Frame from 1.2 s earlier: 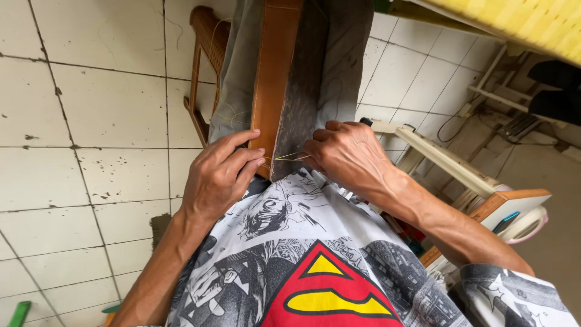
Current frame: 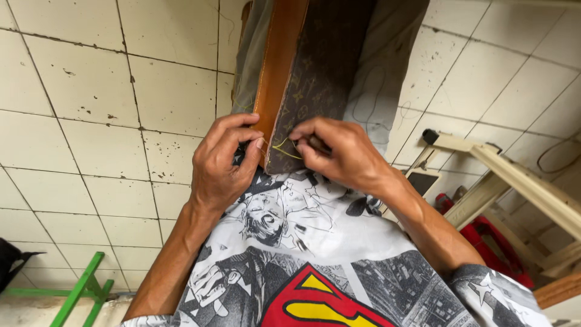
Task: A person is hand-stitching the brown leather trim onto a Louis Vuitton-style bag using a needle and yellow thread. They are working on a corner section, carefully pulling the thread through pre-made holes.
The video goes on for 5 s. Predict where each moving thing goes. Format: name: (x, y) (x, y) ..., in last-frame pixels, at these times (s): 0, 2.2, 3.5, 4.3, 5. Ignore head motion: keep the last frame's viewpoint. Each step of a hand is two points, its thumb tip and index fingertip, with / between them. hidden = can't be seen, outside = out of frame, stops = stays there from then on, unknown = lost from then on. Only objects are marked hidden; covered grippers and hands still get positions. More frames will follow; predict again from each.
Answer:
yellow thread: (282, 149) (273, 142) (257, 147) (254, 141) (252, 140)
needle awl with dark handle: (304, 143) hidden (322, 149) (305, 137) (302, 142)
left hand: (260, 142)/(262, 142) (214, 124)/(213, 117) (222, 157)/(234, 169) (251, 143)/(241, 149) (244, 139)/(244, 150)
right hand: (300, 152)/(295, 143) (576, 170)/(579, 154) (302, 153)/(296, 153) (286, 140)/(276, 142) (281, 143)/(271, 140)

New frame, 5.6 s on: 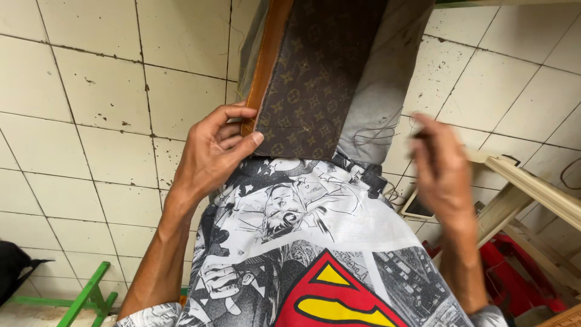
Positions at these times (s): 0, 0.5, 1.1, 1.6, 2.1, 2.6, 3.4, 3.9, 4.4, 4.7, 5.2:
brown monogram bag with tan leather trim: (315, 74) (313, 73) (312, 71) (313, 70) (310, 66) (332, 61) (314, 49) (287, 53) (281, 49) (284, 47) (350, 68)
yellow thread: hidden hidden hidden hidden (290, 139) (313, 146) (293, 143) (281, 140) (276, 137) (283, 137) (322, 158)
needle awl with dark handle: (420, 134) (266, 126) (264, 123) (269, 125) (340, 151) (377, 154) (359, 145) (336, 141) (332, 140) (329, 141) (377, 153)
left hand: (260, 145)/(256, 120) (254, 141)/(251, 119) (253, 140)/(251, 119) (259, 143)/(254, 120) (294, 154)/(297, 129) (327, 160)/(335, 136) (313, 152)/(321, 136) (292, 151)/(302, 132) (288, 150)/(299, 131) (292, 150)/(302, 135) (304, 170)/(296, 166)
right hand: (419, 147)/(416, 122) (279, 148)/(268, 129) (279, 140)/(267, 126) (282, 145)/(272, 128) (327, 165)/(328, 148) (359, 160)/(357, 154) (342, 155)/(348, 151) (322, 150)/(329, 148) (316, 148)/(322, 144) (312, 149)/(319, 147) (362, 163)/(372, 160)

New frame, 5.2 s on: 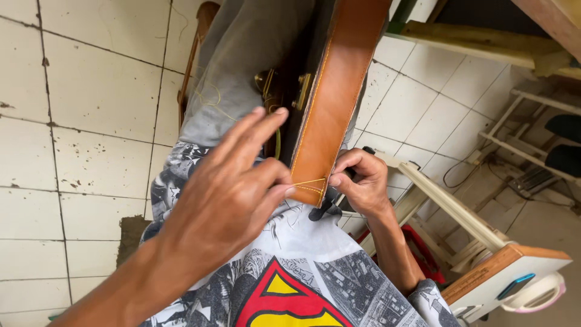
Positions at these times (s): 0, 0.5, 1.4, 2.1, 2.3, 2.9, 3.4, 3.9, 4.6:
brown monogram bag with tan leather trim: (331, 95) (324, 91) (315, 89) (348, 103) (340, 102) (360, 92) stops
yellow thread: (309, 184) (311, 184) (285, 175) (327, 187) (321, 189) (321, 164) (350, 172) (357, 171) (278, 137)
needle awl with dark handle: (345, 174) (340, 173) (321, 172) (349, 182) (343, 180) (360, 176) (371, 173) (375, 171) hidden
left hand: (290, 196)/(282, 191) (303, 185)/(306, 182) (278, 191)/(286, 179) (317, 189)/(322, 189) (311, 185)/(322, 186) (311, 167)/(299, 157) (343, 156)/(346, 148) (339, 154)/(348, 158) (223, 135)/(228, 129)
right hand: (332, 182)/(339, 179) (321, 181)/(325, 177) (298, 182)/(304, 176) (333, 189)/(340, 185) (326, 191)/(332, 182) (344, 171)/(335, 168) (386, 170)/(381, 173) (392, 167)/(385, 169) (338, 130)/(325, 127)

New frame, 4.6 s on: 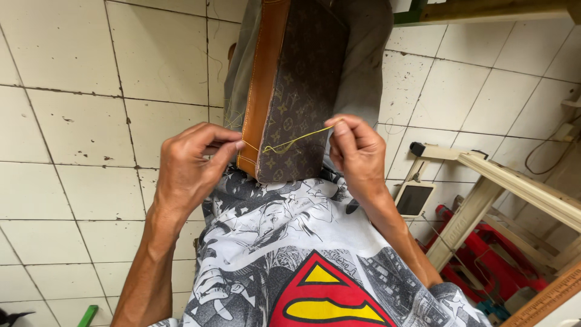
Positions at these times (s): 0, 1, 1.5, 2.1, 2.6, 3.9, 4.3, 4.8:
brown monogram bag with tan leather trim: (292, 91) (292, 91) (292, 91) (294, 89) (294, 88) (293, 88) (295, 85) (298, 81)
yellow thread: (286, 144) (272, 153) (274, 151) (272, 151) (272, 150) (272, 148) (279, 147) (281, 136)
needle awl with dark handle: hidden (328, 163) (301, 145) (297, 140) (286, 130) (293, 145) (294, 147) (316, 135)
left hand: (239, 150)/(242, 144) (204, 154)/(205, 144) (248, 165)/(254, 152) (250, 160)/(255, 151) (251, 159)/(255, 153) (249, 156)/(254, 144) (268, 158)/(269, 145) (265, 150)/(262, 153)
right hand: (341, 128)/(330, 128) (327, 177)/(326, 166) (295, 155)/(290, 142) (291, 147)/(286, 140) (293, 135)/(293, 133) (286, 149)/(288, 150) (292, 146)/(295, 150) (306, 138)/(310, 134)

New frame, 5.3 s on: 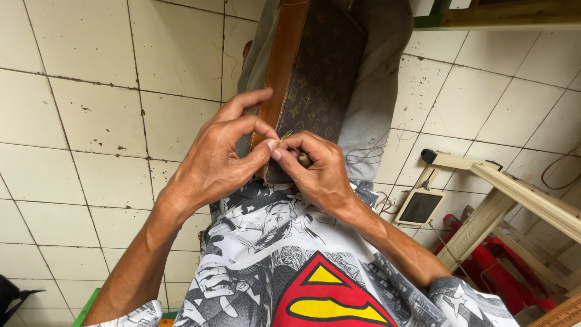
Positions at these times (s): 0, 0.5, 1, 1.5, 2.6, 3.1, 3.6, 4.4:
brown monogram bag with tan leather trim: (310, 86) (305, 94) (299, 94) (299, 94) (314, 94) (309, 91) stops
yellow thread: (283, 137) (293, 145) (281, 155) (251, 149) (286, 156) (282, 157) (294, 154) (271, 142)
needle awl with dark handle: (303, 159) (338, 153) (334, 150) (292, 165) hidden hidden hidden (384, 128)
left hand: (273, 149)/(274, 151) (261, 162)/(261, 143) (218, 139)/(219, 136) (188, 118)/(187, 117) (266, 160)/(271, 147) (258, 166)/(251, 175) (239, 116)/(252, 132) (219, 120)/(227, 131)
right hand: (276, 155)/(280, 159) (329, 151)/(333, 153) (318, 171)/(313, 174) (302, 171)/(311, 173) unknown

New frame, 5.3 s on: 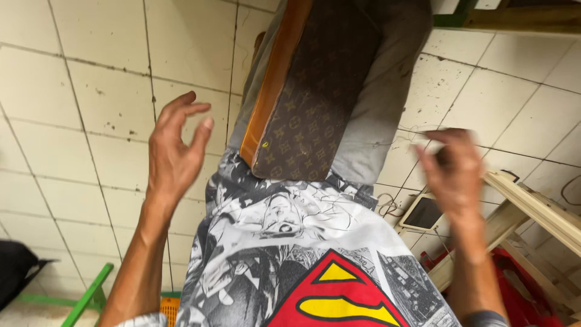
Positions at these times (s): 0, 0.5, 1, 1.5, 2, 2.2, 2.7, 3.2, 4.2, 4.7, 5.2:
yellow thread: (264, 144) (264, 144) (264, 144) (248, 144) (251, 138) (249, 132) hidden hidden (241, 113) stops
needle awl with dark handle: (434, 145) (296, 143) (308, 165) (314, 145) (304, 143) (299, 143) (355, 149) (405, 154) (263, 140) stops
left hand: (210, 126)/(207, 113) (251, 155)/(248, 149) (251, 155)/(250, 140) (222, 143)/(230, 139) (246, 134)/(240, 146) (242, 130)/(237, 146) (230, 137)/(228, 128) (255, 156)/(253, 141) (253, 150)/(249, 128) (251, 151)/(249, 129) (246, 149)/(254, 133)
right hand: (417, 153)/(426, 141) (295, 158)/(299, 152) (290, 173)/(285, 167) (289, 149)/(284, 149) (282, 146)/(272, 143) (277, 144)/(268, 141) (317, 166)/(331, 124) (404, 169)/(401, 144) (278, 161)/(268, 144) (279, 155)/(267, 143) (281, 155)/(268, 143)

